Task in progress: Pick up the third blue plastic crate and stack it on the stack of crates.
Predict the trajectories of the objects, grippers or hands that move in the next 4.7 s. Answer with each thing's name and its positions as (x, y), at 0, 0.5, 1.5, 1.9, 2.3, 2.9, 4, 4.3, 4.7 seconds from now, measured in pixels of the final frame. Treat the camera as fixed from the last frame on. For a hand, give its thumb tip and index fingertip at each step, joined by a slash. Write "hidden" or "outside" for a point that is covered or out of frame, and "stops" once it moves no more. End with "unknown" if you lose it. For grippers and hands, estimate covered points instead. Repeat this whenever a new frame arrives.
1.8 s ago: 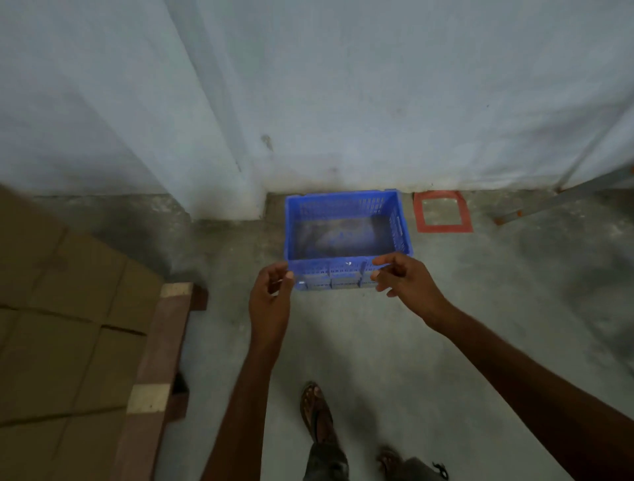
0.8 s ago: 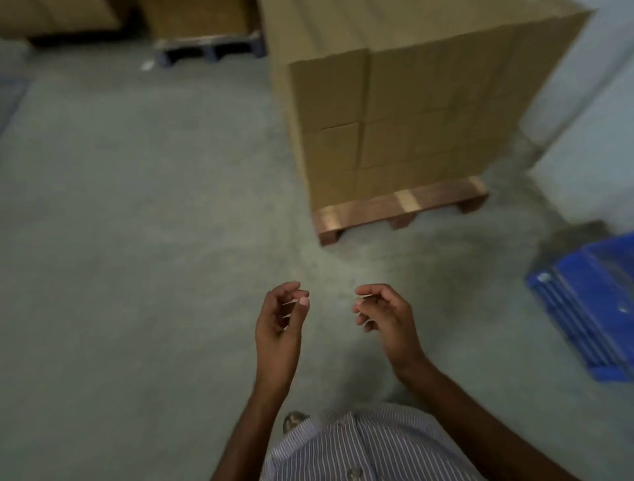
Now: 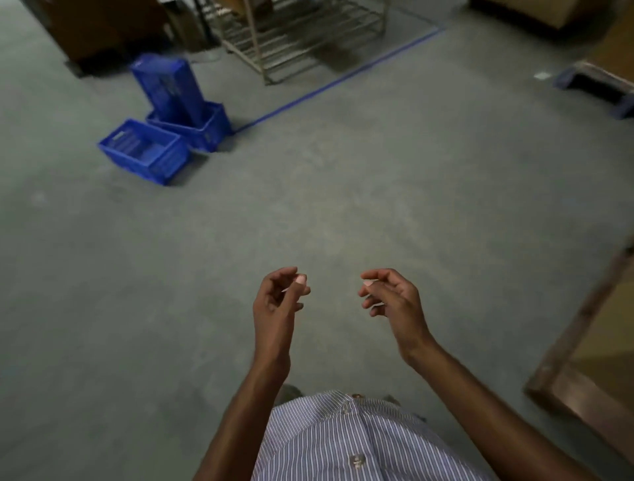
blue plastic crate: (145, 152) (145, 152) (145, 152) (145, 152) (145, 152) (145, 152) (138, 140) (128, 127) (132, 123)
left hand: (301, 279)/(297, 271) (162, 217)/(157, 213) (42, 98)/(34, 95) (3, 83)/outside outside (24, 81)/(26, 82) (86, 124)/(91, 125) (82, 106)/(86, 105) (88, 103)/(96, 102)
right hand: (368, 287)/(363, 281) (206, 218)/(207, 220) (73, 83)/(78, 90) (32, 69)/(36, 71) (26, 55)/(28, 56) (53, 74)/(54, 74) (98, 142)/(103, 142) (91, 126)/(93, 125) (84, 124)/(89, 120)

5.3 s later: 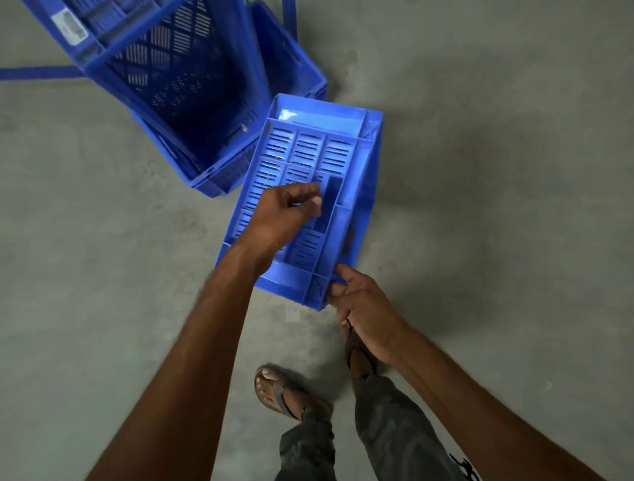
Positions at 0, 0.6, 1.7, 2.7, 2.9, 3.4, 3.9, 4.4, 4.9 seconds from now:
blue plastic crate: (305, 198) (302, 206) (326, 109) (424, 240) (463, 242) outside outside outside outside
left hand: (316, 201)/(316, 190) (365, 196)/(358, 205) unknown
right hand: (335, 314)/(310, 274) (360, 285)/(332, 269) (490, 277)/(476, 280) outside unknown

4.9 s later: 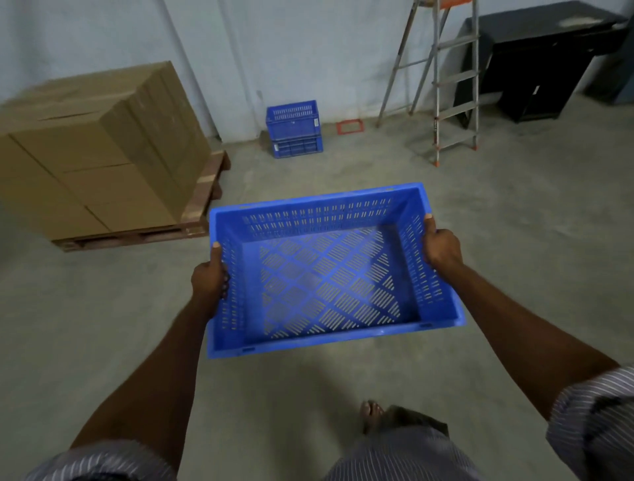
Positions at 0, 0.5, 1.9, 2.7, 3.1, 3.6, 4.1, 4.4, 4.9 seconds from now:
blue plastic crate: (329, 273) (308, 188) (274, 96) (282, 81) (285, 86) (289, 93) (289, 94) stops
left hand: (220, 242)/(225, 271) (229, 155)/(234, 181) (236, 77)/(236, 83) (250, 70)/(252, 76) (257, 77)/(258, 83) (263, 85)/(264, 91) (263, 86)/(266, 93) stops
right hand: (428, 214)/(422, 249) (375, 135)/(379, 163) (307, 66)/(306, 73) (307, 60)/(305, 64) (306, 67)/(308, 76) (311, 77)/(314, 84) stops

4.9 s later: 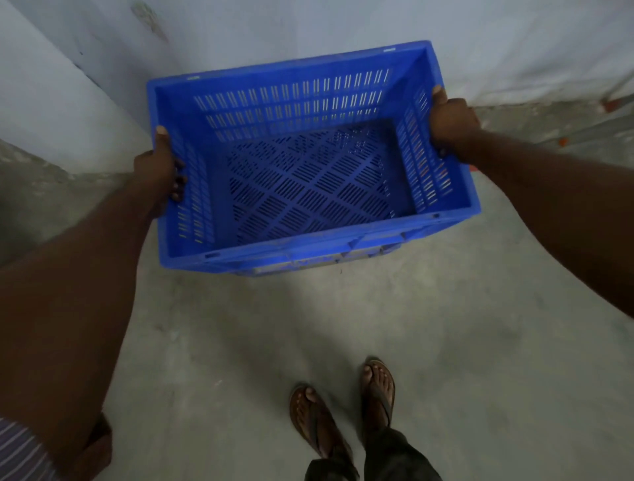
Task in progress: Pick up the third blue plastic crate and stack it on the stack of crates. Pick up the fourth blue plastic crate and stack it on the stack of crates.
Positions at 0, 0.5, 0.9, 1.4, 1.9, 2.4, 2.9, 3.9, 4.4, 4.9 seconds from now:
left hand: (159, 123)/(180, 164) (158, 120)/(178, 162) (173, 158)/(181, 176) (147, 249)/(139, 230) unknown
right hand: (440, 92)/(441, 115) (443, 100)/(442, 127) (436, 143)/(449, 144) (476, 261)/(479, 226) unknown

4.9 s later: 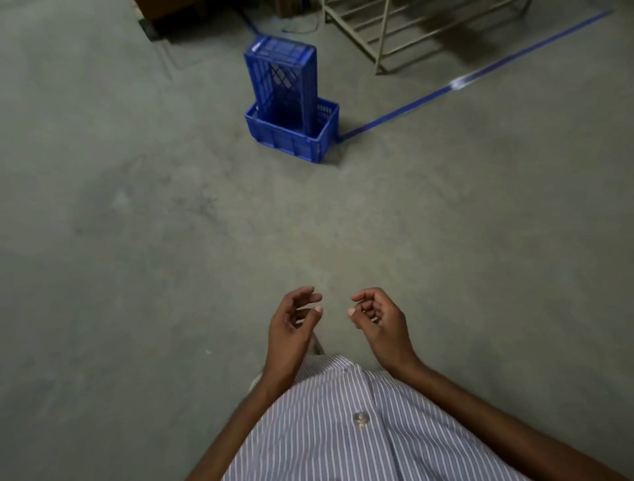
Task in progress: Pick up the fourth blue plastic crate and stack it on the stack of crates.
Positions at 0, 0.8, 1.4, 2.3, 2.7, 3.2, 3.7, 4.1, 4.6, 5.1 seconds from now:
blue plastic crate with barcode label: (283, 84) (283, 84) (283, 84) (283, 84) (287, 83) (293, 66) (289, 25) (282, 9) (282, 28) (279, 45)
left hand: (317, 310)/(313, 291) (248, 66)/(243, 56) (218, 5)/(217, 3) (251, 48)/(254, 57) (249, 54)/(252, 55) (248, 21)/(253, 24) (247, 0)/(251, 5) (237, 15)/(231, 20) (209, 16)/(217, 30) outside/(206, 8)
right hand: (350, 313)/(353, 304) (275, 46)/(278, 45) (252, 4)/outside (271, 50)/(272, 46) (266, 61)/(268, 57) (263, 23)/(272, 33) outside outside outside outside

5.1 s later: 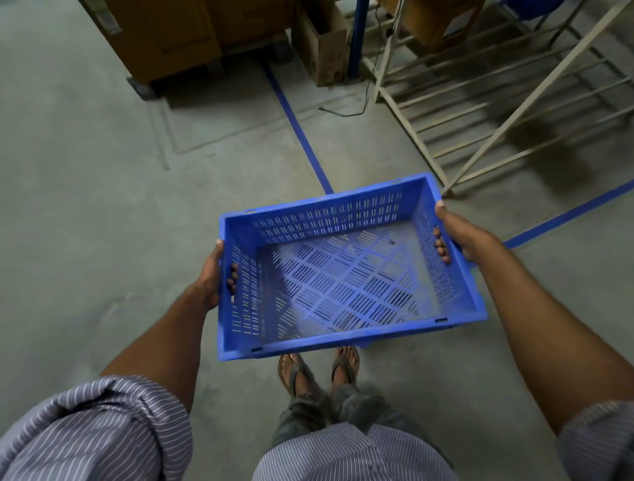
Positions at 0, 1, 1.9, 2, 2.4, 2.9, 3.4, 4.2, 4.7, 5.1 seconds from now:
blue plastic crate with barcode label: (344, 270) (333, 286) (361, 305) (364, 315) (403, 366) outside outside outside outside hidden
left hand: (223, 239)/(233, 270) (228, 235)/(235, 272) (273, 219)/(270, 261) (279, 226)/(275, 269) (341, 287)/(323, 328) (450, 448)/(412, 464) outside unknown
right hand: (438, 200)/(438, 233) (431, 226)/(431, 255) (500, 289)/(494, 321) (510, 316)/(502, 347) outside outside outside unknown

